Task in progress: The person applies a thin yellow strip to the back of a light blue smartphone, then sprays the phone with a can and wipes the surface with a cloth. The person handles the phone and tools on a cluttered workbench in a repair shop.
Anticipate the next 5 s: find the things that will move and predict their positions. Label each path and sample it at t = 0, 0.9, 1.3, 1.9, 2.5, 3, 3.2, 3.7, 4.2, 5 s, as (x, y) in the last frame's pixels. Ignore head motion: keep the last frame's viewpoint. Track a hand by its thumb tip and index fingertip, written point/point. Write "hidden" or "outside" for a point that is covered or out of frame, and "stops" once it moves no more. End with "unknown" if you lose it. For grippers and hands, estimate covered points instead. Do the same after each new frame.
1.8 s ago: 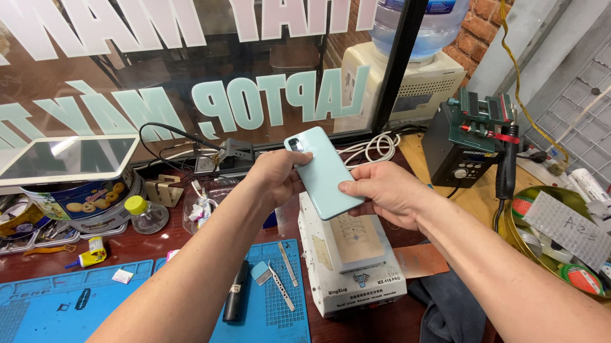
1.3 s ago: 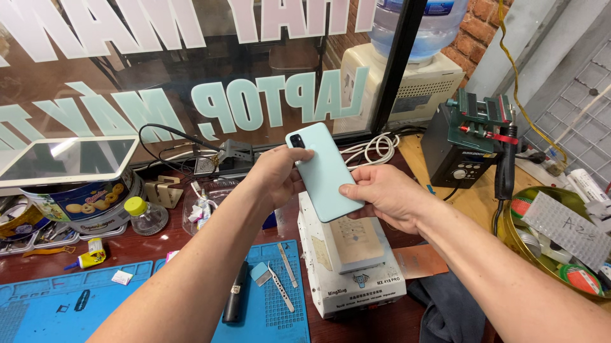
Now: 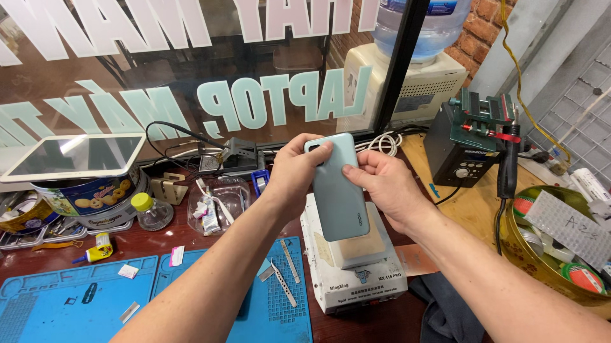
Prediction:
light blue smartphone: (337, 188) (336, 203) (329, 210) (319, 209) (296, 204) (193, 222) (111, 252) outside outside outside
left hand: (329, 145)/(330, 144) (315, 154)/(319, 156) (306, 186)/(313, 187) (311, 211)/(315, 215) (283, 211)/(292, 212) (169, 255)/(188, 242) (80, 294)/(108, 272) outside outside outside
right hand: (347, 169)/(341, 169) (335, 174)/(333, 182) (336, 184)/(333, 190) (329, 184)/(326, 190) (301, 177)/(300, 182) (201, 190)/(201, 197) (118, 214)/(123, 220) outside outside outside

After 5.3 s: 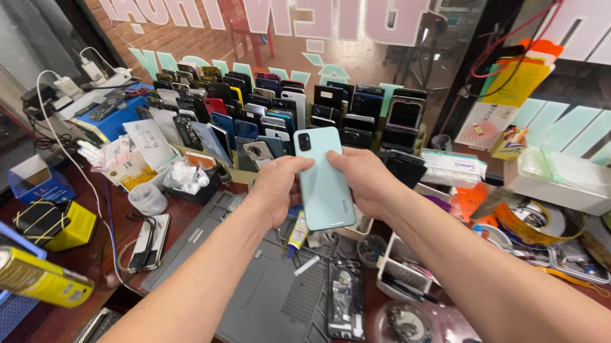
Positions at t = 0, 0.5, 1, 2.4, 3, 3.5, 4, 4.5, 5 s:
light blue smartphone: (325, 178) (239, 171) (223, 174) (249, 178) (172, 162) (148, 154) (150, 150) (167, 152) (175, 128)
yellow rubber band: hidden hidden hidden (227, 215) (227, 215) (224, 215) (189, 117) (181, 111) (149, 116)
left hand: (309, 158)/(314, 162) (172, 164)/(176, 169) (156, 173)/(153, 171) (210, 198)/(211, 201) (170, 146)/(190, 151) (146, 134)/(168, 145) (150, 126)/(174, 135) (167, 119)/(187, 123) (158, 101)/(174, 104)
right hand: (330, 155)/(319, 163) (241, 152)/(237, 160) (224, 157)/(222, 165) (252, 161)/(248, 168) (219, 170)/(224, 178) (229, 212)/(233, 212) (193, 116)/(198, 120) (185, 113)/(189, 115) (161, 141)/(167, 149)

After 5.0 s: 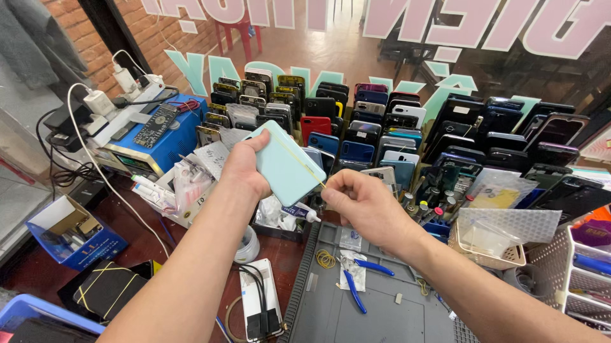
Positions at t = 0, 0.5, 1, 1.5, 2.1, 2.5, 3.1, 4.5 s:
light blue smartphone: (284, 163) (296, 165) (289, 164) (292, 163) (309, 182) (309, 188) (326, 189) (283, 199)
yellow rubber band: (298, 159) (307, 155) (300, 157) (301, 155) (313, 171) (312, 177) (325, 177) (273, 201)
left hand: (265, 130)/(280, 131) (271, 135)/(286, 135) (273, 131)/(285, 132) (274, 130)/(285, 131) (270, 150)/(276, 148) (270, 154)/(273, 162) (283, 172)/(290, 158) (277, 175)/(283, 169)
right hand: (324, 194)/(326, 202) (330, 183)/(334, 169) (333, 171)/(318, 185) (339, 166)/(318, 181) (352, 179)/(344, 191) (351, 184)/(344, 198) (367, 176)/(355, 182) (334, 260)/(336, 251)

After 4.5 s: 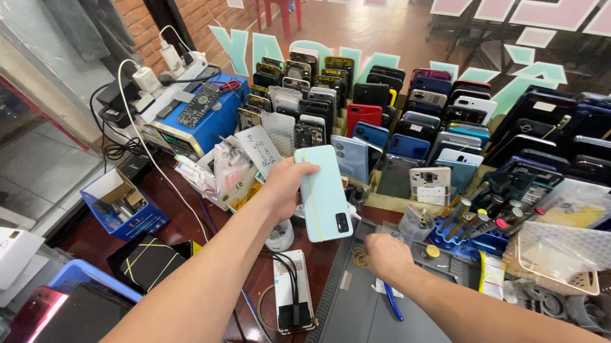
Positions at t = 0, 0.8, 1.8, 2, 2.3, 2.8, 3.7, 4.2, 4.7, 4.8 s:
light blue smartphone: (323, 193) (338, 201) (336, 161) (337, 164) (362, 170) (386, 171) (371, 197) (361, 212) (361, 211) (360, 206)
yellow rubber band: (312, 195) (326, 204) (326, 173) (326, 175) (356, 182) (382, 182) (379, 208) (372, 220) (372, 219) (371, 214)
yellow rubber band: (362, 256) (376, 181) (355, 159) (354, 162) (369, 159) (386, 159) (364, 187) (349, 206) (349, 208) (350, 202)
left hand: (319, 168)/(325, 161) (343, 159)/(353, 161) (315, 122)/(326, 124) (312, 124)/(323, 127) (322, 131)/(332, 127) (327, 146)/(337, 134) (356, 175)/(365, 177) (370, 180)/(378, 186) (368, 170)/(377, 175) (368, 167)/(374, 170)
right hand: (369, 260)/(371, 251) (383, 179)/(387, 184) (396, 198)/(399, 201) (393, 204)/(398, 209) (414, 183)/(409, 168) (433, 160)/(422, 147) (412, 158)/(398, 148) (389, 159)/(378, 168) (381, 157)/(370, 164) (383, 154)/(370, 156)

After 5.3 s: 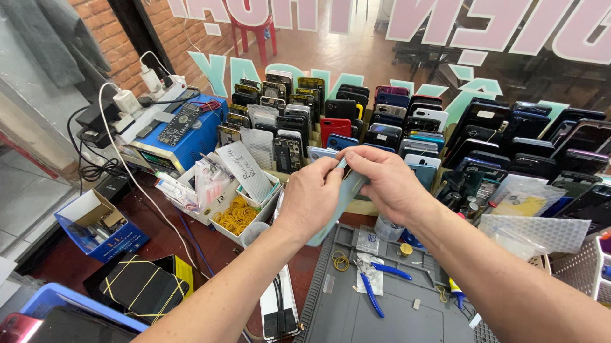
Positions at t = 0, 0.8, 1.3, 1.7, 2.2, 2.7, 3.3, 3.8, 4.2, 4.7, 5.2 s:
light blue smartphone: (335, 198) (344, 190) (343, 190) (350, 197) (337, 200) (335, 203) (296, 200) (287, 196) (293, 208) (304, 223) (309, 209)
yellow rubber band: (342, 206) (356, 189) (356, 188) (362, 196) (350, 199) (346, 202) (306, 198) (297, 196) (305, 208) (313, 230) (320, 212)
yellow rubber band: (326, 195) (331, 191) (332, 193) (340, 198) (326, 201) (324, 204) (287, 203) (276, 198) (284, 207) (295, 218) (298, 207)
yellow rubber band: (340, 261) (340, 261) (340, 261) (340, 261) (340, 261) (340, 261) (340, 261) (338, 253) (340, 249) (351, 190) (355, 221)
left hand: (340, 168)/(340, 169) (319, 151)/(334, 147) (313, 152)/(328, 149) (326, 158)/(338, 152) (316, 152)/(327, 154) (316, 167)/(329, 167) (285, 177)/(290, 176) (273, 167)/(283, 169) (289, 174)/(300, 175) (320, 187)/(325, 186) (314, 171)/(325, 176)
right hand: (352, 153)/(340, 156) (363, 147)/(345, 141) (356, 146)/(341, 147) (359, 156)/(345, 155) (354, 158)/(344, 157) (349, 161)/(338, 163) (351, 254)/(350, 246) (345, 254)/(346, 250) (350, 254)/(354, 252) (355, 186)/(356, 188) (363, 218)/(363, 221)

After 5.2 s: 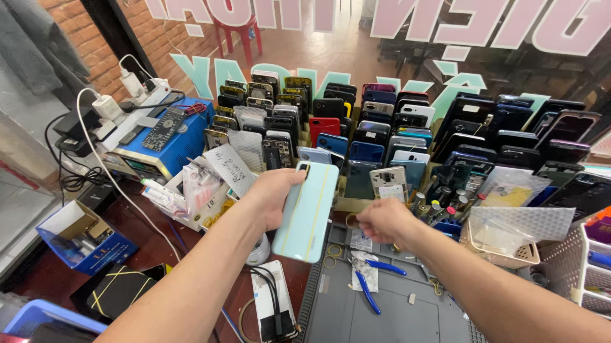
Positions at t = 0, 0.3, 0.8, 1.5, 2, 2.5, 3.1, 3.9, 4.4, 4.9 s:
light blue smartphone: (305, 212) (309, 206) (329, 215) (318, 217) (315, 198) (275, 200) (166, 219) (242, 200) (300, 188) (254, 205)
yellow rubber band: (317, 213) (319, 206) (339, 217) (329, 217) (326, 198) (284, 197) (178, 211) (252, 194) (311, 184) (264, 202)
yellow rubber band: (294, 210) (295, 207) (317, 214) (305, 216) (302, 197) (260, 206) (152, 229) (230, 208) (289, 191) (242, 209)
yellow rubber band: (352, 221) (354, 254) hidden hidden (336, 255) stops
small white cloth: (364, 272) (364, 272) (364, 272) (369, 271) (377, 217) (296, 164) (235, 245) hidden hidden hidden
yellow spray can: hidden hidden hidden hidden hidden outside outside (312, 239) (367, 191) (297, 235)
left hand: (309, 172)/(320, 178) (297, 173)/(311, 178) (321, 182)/(333, 190) (308, 181)/(320, 187) (308, 165)/(320, 172) (258, 171)/(271, 172) (128, 199)/(144, 194) (217, 177)/(232, 175) (287, 161)/(296, 163) (239, 177)/(246, 180)
right hand: (359, 217)/(360, 221) (363, 250)/(361, 246) (373, 238)/(371, 239) (377, 281)/(387, 279) (387, 209)/(389, 207) (301, 156)/(299, 152) (228, 228)/(212, 229) (313, 223)/(322, 209) (373, 182)/(384, 169) (287, 242)/(291, 211)

